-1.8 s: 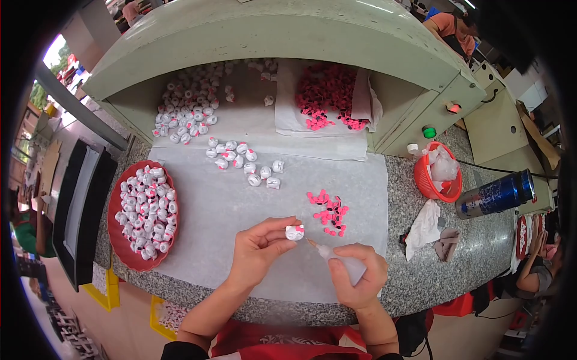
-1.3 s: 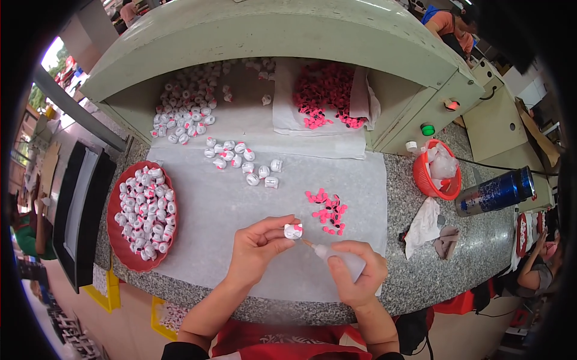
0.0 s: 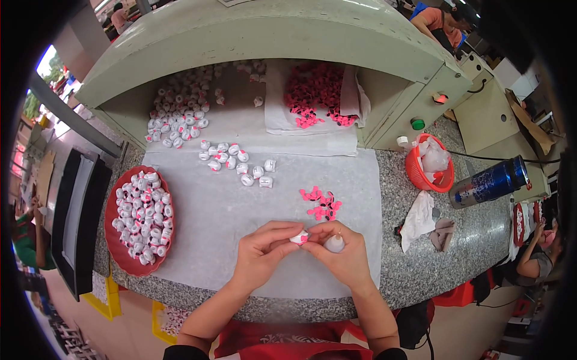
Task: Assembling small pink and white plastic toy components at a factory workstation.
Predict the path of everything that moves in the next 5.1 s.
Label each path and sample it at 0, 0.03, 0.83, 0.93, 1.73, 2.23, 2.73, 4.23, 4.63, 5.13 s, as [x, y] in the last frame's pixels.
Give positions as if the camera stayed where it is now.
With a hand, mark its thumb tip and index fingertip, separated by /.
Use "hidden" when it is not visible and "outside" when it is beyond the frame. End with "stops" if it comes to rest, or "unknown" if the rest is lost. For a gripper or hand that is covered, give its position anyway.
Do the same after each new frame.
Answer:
translucent glue squeeze bottle: [334, 243] [334, 245] [334, 247] [333, 246] [384, 215] [529, 182] hidden hidden hidden hidden
white toy cat head: [298, 238] [298, 239] [295, 235] [297, 236] [187, 210] hidden hidden hidden hidden hidden
left hand: [294, 247]/[300, 228] [294, 247]/[300, 228] [292, 243]/[295, 223] [291, 241]/[292, 221] [187, 221]/[179, 206] [367, 298]/[367, 277] [389, 316]/[387, 291] [398, 323]/[397, 301] [398, 318]/[399, 294] [387, 316]/[386, 297]
right hand: [308, 243]/[312, 236] [308, 243]/[312, 235] [307, 243]/[311, 233] [310, 238]/[315, 227] [366, 200]/[361, 193] [555, 168]/[550, 154] unknown

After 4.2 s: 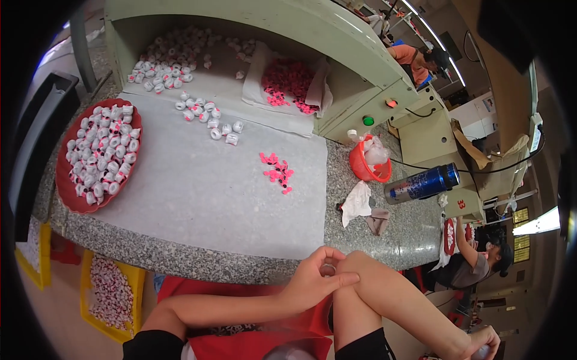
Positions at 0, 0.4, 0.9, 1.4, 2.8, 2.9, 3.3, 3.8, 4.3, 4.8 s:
translucent glue squeeze bottle: [481, 352] [475, 347] [473, 340] [371, 256] [293, 315] [291, 315] [299, 317] [310, 318] [302, 314] [289, 312]
left hand: [351, 277]/[346, 258] [350, 273]/[347, 253] [337, 275]/[333, 259] [297, 337]/[302, 326] [262, 322]/[256, 318] [261, 321]/[255, 317] [266, 324]/[262, 319] [263, 328]/[260, 320] [275, 321]/[272, 316] [270, 321]/[267, 312]
right hand: outside [488, 353]/[482, 353] [485, 353]/[480, 353] [344, 253]/[345, 248] [263, 318]/[264, 307] [265, 318]/[264, 306] [271, 320]/[268, 308] [284, 322]/[281, 312] [276, 322]/[270, 309] [265, 316]/[261, 305]

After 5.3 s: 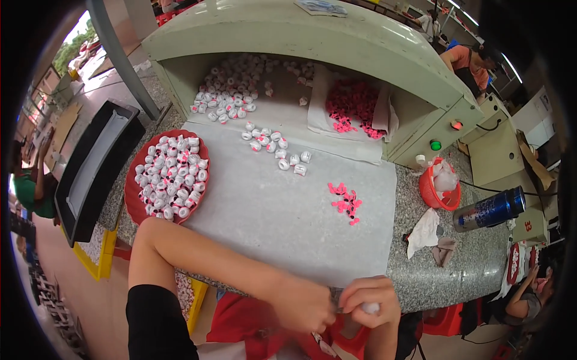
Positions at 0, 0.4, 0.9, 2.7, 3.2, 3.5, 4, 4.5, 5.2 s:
translucent glue squeeze bottle: [370, 308] [376, 220] [357, 227] hidden hidden hidden [358, 254] [362, 237] [357, 261]
white toy cat head: [306, 157] [307, 178] [309, 206] [314, 215] [313, 215] [312, 215] [310, 214] [308, 219] [331, 242]
white wiping cloth: [423, 231] [423, 231] [423, 231] [423, 231] [423, 231] [423, 231] [423, 231] [423, 231] [342, 229]
left hand: [308, 327]/[309, 320] [301, 158]/[309, 154] [308, 215]/[310, 196] [311, 226]/[311, 204] unknown
right hand: [356, 311]/[351, 307] [365, 217]/[375, 203] [345, 236]/[355, 216] unknown

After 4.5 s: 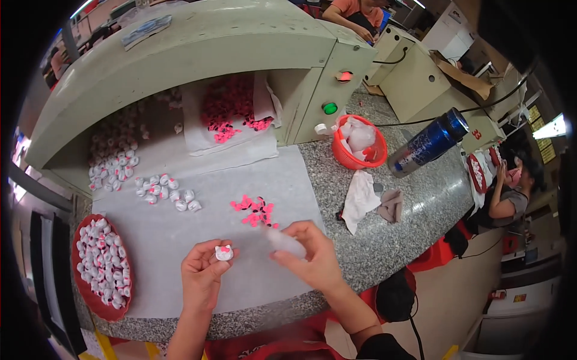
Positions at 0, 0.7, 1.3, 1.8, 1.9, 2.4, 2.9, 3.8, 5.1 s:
translucent glue squeeze bottle: [288, 244] [291, 272] [284, 271] [364, 209] [303, 220] [292, 229] [271, 243] [276, 251] [261, 255]
white toy cat head: [224, 253] [259, 262] [251, 260] [230, 244] [221, 242] [226, 244] [237, 250] [239, 253] [232, 268]
small pink and black toy piece: hidden hidden hidden hidden hidden [273, 233] [240, 255] [245, 255] hidden
white wiping cloth: [360, 199] [253, 254] [246, 259] [364, 192] stops
left hand: [229, 264]/[220, 240] [260, 273]/[259, 253] [253, 269]/[250, 248] [232, 254]/[225, 234] [226, 253]/[218, 233] [231, 254]/[222, 236] [239, 259]/[231, 241] [239, 260]/[237, 242] [233, 275]/[227, 264]
right hand: [281, 252]/[285, 236] [277, 270]/[273, 261] [269, 271]/[258, 260] [347, 210]/[351, 204] [294, 224]/[299, 214] [273, 237]/[273, 228] [246, 256]/[250, 250] [253, 257]/[250, 248] [239, 270]/[237, 258]

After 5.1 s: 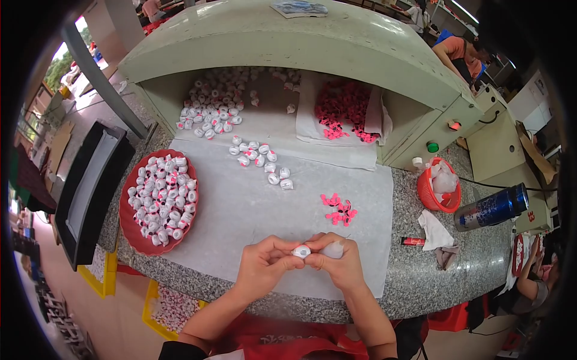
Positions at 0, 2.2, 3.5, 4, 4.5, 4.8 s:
translucent glue squeeze bottle: [333, 250] [353, 266] [356, 268] [337, 241] [351, 245] [346, 250]
white toy cat head: [287, 184] [304, 233] hidden [279, 215] [301, 228] [311, 236]
small pink and black toy piece: [314, 238] [314, 238] [314, 238] [314, 238] [324, 245] [313, 238]
left hand: [299, 259]/[298, 246] [305, 242]/[301, 223] unknown
right hand: [306, 256]/[309, 245] [340, 261]/[352, 249] [343, 264]/[352, 253] [329, 241]/[332, 234] [326, 241]/[327, 239] [323, 243]/[323, 241]

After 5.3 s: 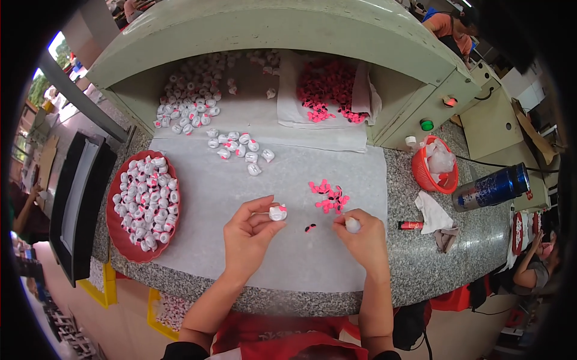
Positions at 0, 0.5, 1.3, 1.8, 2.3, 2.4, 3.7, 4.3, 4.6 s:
translucent glue squeeze bottle: [352, 225] [332, 230] [353, 239] [345, 244] [340, 249] [342, 247] [343, 243] [327, 236] [331, 230]
white toy cat head: [278, 212] [274, 212] [295, 230] [302, 237] [303, 238] [302, 237] [308, 245] [252, 215] hidden
small pink and black toy piece: [310, 228] [310, 228] [310, 251] [306, 248] [309, 238] [307, 240] hidden hidden hidden
left hand: [282, 225]/[276, 204] [278, 223]/[266, 204] [297, 241]/[297, 219] [301, 247]/[303, 225] [299, 250]/[304, 228] [300, 247]/[305, 226] [303, 254]/[303, 236] [250, 222]/[243, 211] [184, 185]/[177, 170]
right hand: [338, 221]/[342, 217] [321, 230]/[323, 223] [320, 249]/[320, 244] [315, 245]/[318, 245] [311, 244]/[315, 241] [312, 242]/[317, 237] [311, 253]/[314, 238] [303, 237]/[308, 223] [312, 231]/[319, 212]

